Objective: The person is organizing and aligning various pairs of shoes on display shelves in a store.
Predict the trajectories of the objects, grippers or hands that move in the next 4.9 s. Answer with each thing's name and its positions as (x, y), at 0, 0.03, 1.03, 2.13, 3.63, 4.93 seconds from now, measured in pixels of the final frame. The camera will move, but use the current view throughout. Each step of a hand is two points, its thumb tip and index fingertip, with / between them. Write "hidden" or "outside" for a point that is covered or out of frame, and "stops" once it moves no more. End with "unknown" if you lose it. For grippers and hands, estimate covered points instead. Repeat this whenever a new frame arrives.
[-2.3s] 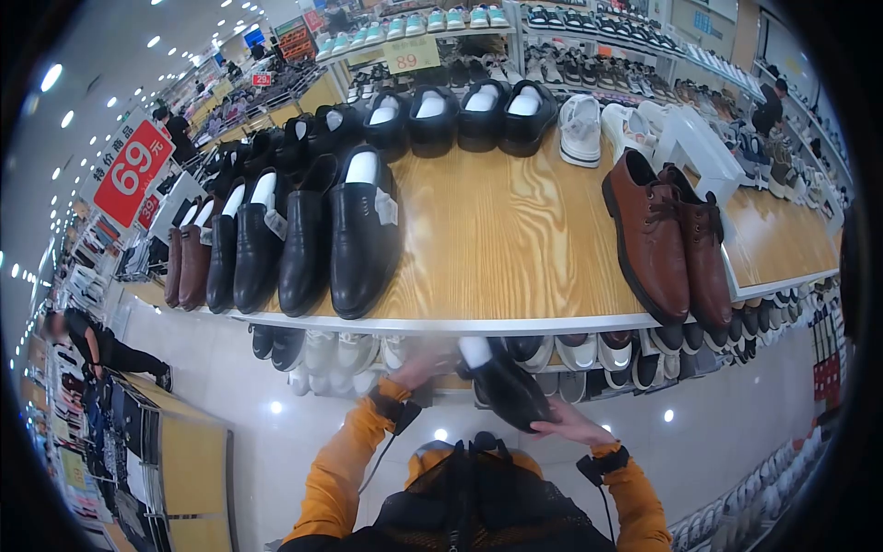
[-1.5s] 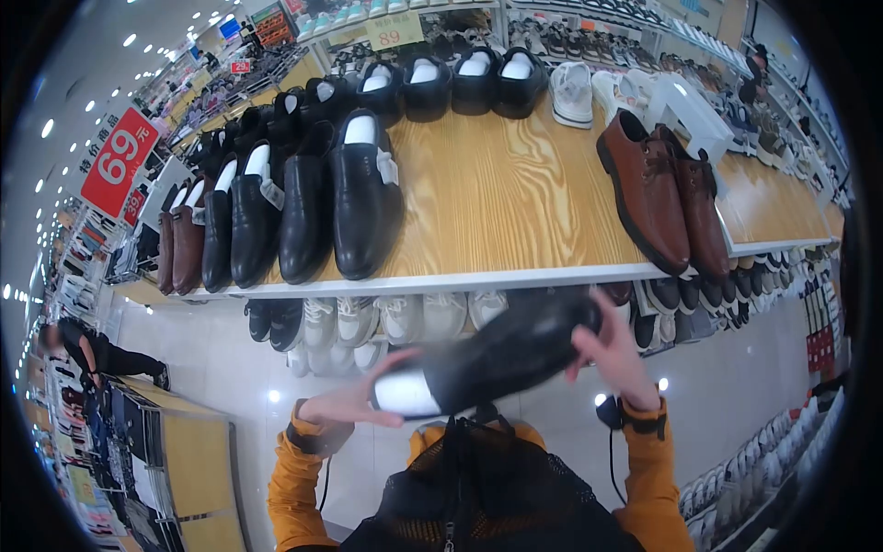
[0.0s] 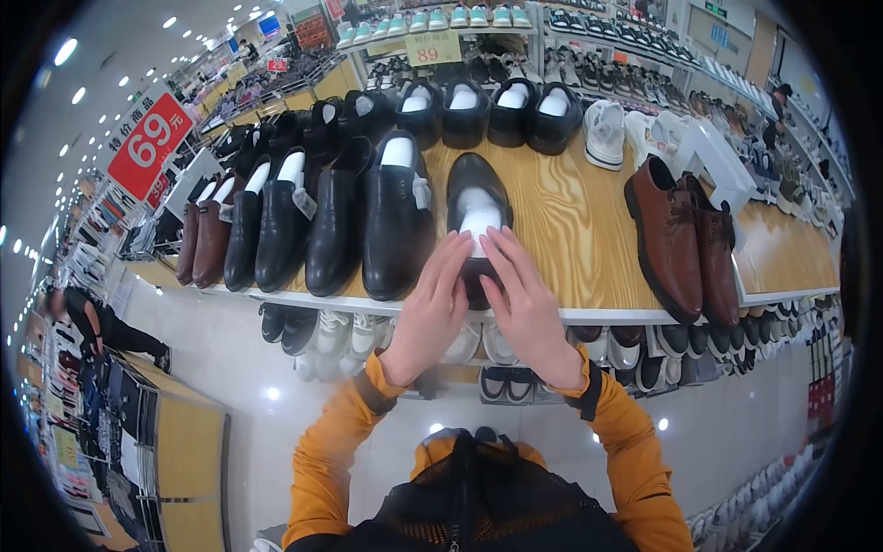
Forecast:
black leather loafer with white stuffing: (479, 221) (478, 220) (546, 269) (459, 206) (467, 221) (467, 221)
black leather loafer with price tag: (540, 337) (540, 337) (540, 337) hidden (560, 355) (545, 258)
left hand: (459, 282)/(469, 240) (459, 282)/(470, 241) (480, 310)/(491, 256) (454, 312)/(458, 293) (540, 389)/(567, 355) (599, 341)/(591, 342)
right hand: (486, 281)/(487, 238) (484, 284)/(486, 238) (599, 295)/(636, 236) (465, 270)/(476, 232) (556, 376)/(566, 359) (597, 270)/(586, 242)

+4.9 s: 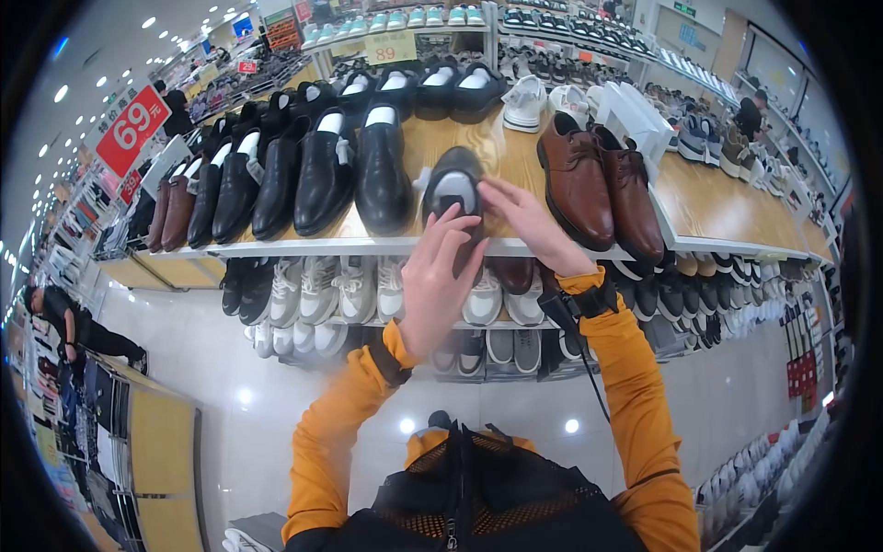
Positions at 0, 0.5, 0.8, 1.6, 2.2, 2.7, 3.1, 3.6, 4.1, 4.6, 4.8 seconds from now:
black leather loafer with price tag: (453, 200) (449, 183) (442, 171) (439, 172) (442, 178) (442, 178) (442, 178) (442, 170) (507, 218) (534, 242) (520, 225)
left hand: (483, 245)/(470, 241) (480, 237)/(477, 200) (458, 219)/(455, 173) (437, 233)/(435, 179) (493, 311)/(501, 285) (483, 318)/(492, 297) (464, 314)/(475, 292) (418, 224)/(424, 168) (469, 205)/(465, 159) (457, 257)/(465, 189) (440, 256)/(461, 186)
right hand: (483, 191)/(484, 179) (482, 225)/(480, 180) (448, 219)/(460, 165) (452, 231)/(453, 188) (517, 303)/(522, 298) (501, 307)/(500, 305) (472, 306)/(468, 309) (434, 199)/(437, 176) (536, 249)/(544, 232) (585, 250)/(581, 234) (590, 213)/(590, 200)

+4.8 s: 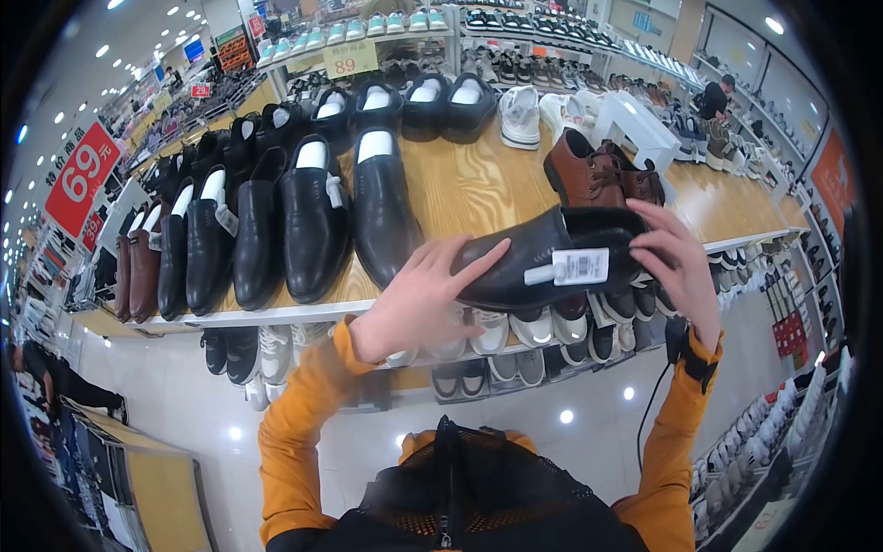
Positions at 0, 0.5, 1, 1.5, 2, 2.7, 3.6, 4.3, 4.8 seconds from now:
black leather loafer with price tag: (545, 259) (507, 253) (479, 228) (447, 195) (452, 198) (466, 201) stops
brown lace-up leather shoe: hidden hidden hidden hidden hidden (534, 310) (587, 353) (609, 359) (601, 222)
left hand: (481, 316)/(506, 238) (452, 332)/(490, 281) (457, 314)/(493, 267) (470, 296)/(476, 271) (473, 313)/(485, 282) (525, 321)/(515, 300) (533, 378)/(544, 346) (535, 469)/(544, 471) (597, 283)/(607, 289)
right hand: (640, 256)/(640, 244) (551, 180)/(549, 169) (507, 222)/(510, 190) (478, 268)/(474, 224) (485, 300)/(486, 249) (536, 309)/(527, 308) (630, 367)/(617, 354) (667, 299)/(649, 281) (617, 295)/(602, 235)

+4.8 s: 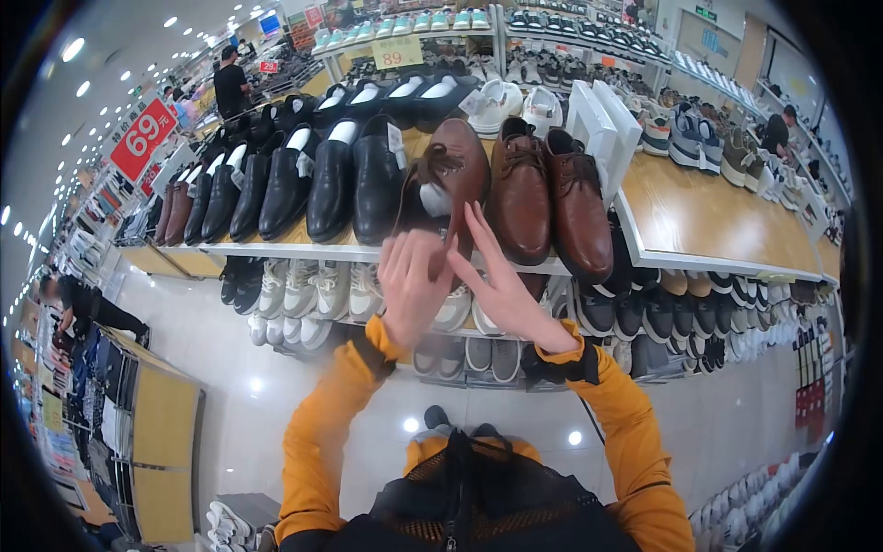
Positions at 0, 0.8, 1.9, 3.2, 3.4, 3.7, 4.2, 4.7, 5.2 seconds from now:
brown lace-up leather shoe: (444, 190) (429, 169) (439, 191) (453, 288) (419, 254) (419, 230) (439, 201) (440, 174) (441, 172)
left hand: (447, 249)/(438, 251) (433, 221)/(437, 180) (447, 258)/(448, 223) (385, 361)/(375, 291) (376, 326)/(344, 272) (410, 296)/(369, 258) (441, 279)/(415, 230) (446, 270)/(438, 215) (438, 263)/(447, 220)
right hand: (454, 261)/(468, 207) (447, 230)/(458, 184) (433, 254)/(457, 193) (556, 295)/(565, 241) (488, 220)/(500, 156) (436, 234)/(470, 183) (440, 271)/(459, 210) (436, 244)/(450, 195) (437, 234)/(454, 182)

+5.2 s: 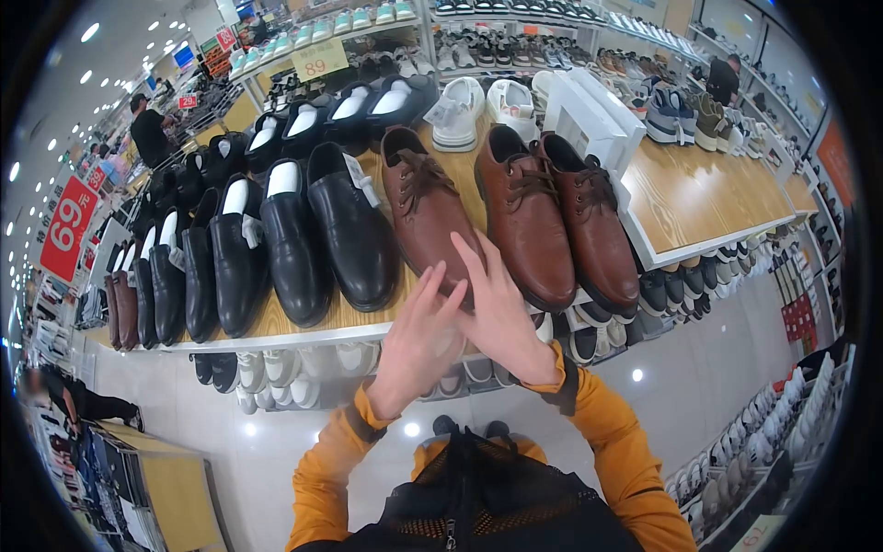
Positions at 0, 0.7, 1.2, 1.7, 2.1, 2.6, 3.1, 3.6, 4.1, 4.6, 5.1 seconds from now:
brown lace-up leather shoe: (429, 214) (439, 241) stops
brown leather loafer with tag: hidden hidden (528, 323) (546, 364) (503, 449) (518, 312) (486, 190) (467, 176) stops
black sneaker with white sole: hidden hidden hidden hidden hidden hidden hidden (614, 274) (614, 274) (614, 274) (618, 296)
left hand: (456, 331)/(461, 285) (486, 375)/(492, 348) (527, 355)/(512, 318) (518, 377)/(489, 347) (475, 458)/(438, 417) (444, 392)/(456, 318) (474, 340)/(449, 268) (484, 393)/(486, 354) (575, 410)/(574, 395) (607, 355)/(596, 342) (598, 291)/(595, 284)
right hand: (449, 300)/(461, 235) (526, 337)/(538, 330) (529, 310)/(528, 305) (568, 407)/(576, 381) (549, 477)/(548, 442) (510, 450)/(535, 379) (513, 249)/(507, 232) (523, 380)/(518, 341) (653, 398)/(640, 393) (641, 357)/(628, 354) (624, 279)/(611, 279)

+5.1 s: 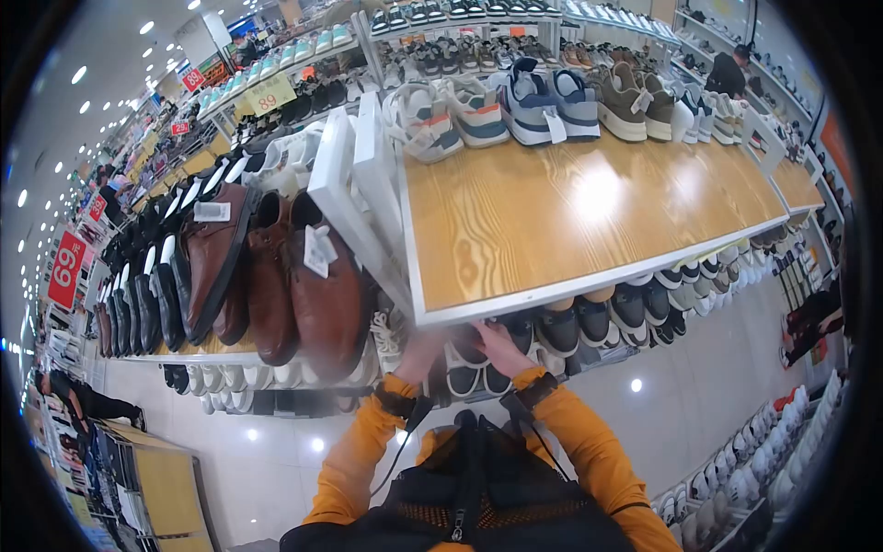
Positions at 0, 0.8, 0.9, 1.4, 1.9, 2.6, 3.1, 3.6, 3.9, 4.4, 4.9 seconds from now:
black sneaker with white sole: (465, 341) (485, 355) (481, 358) (459, 388) (480, 439) (476, 292) (455, 252) (447, 231) stops
black sneaker with white sole: (513, 319) (513, 319) (513, 319) (513, 319) (513, 319) (513, 319) (513, 319) (513, 319) (513, 319) (516, 311) (510, 389)
left hand: (443, 333)/(449, 324) (464, 351)/(446, 335) (467, 360)/(444, 340) (453, 450)/(435, 414) (445, 500)/(438, 437) (475, 380)/(426, 342) (493, 360)/(497, 316) (509, 377)/(514, 358) (522, 335)/(512, 306) (509, 321)/(505, 300) (524, 461)/(539, 435)
right hand: (470, 322)/(467, 319) (491, 346)/(481, 344) (495, 347)/(486, 348) (488, 368)/(478, 339) (513, 430)/(503, 384) (503, 338)/(503, 262) (507, 316)/(499, 249) (551, 370)/(542, 349) (552, 344)/(545, 325) (557, 323)/(540, 323) (536, 343)/(518, 363)

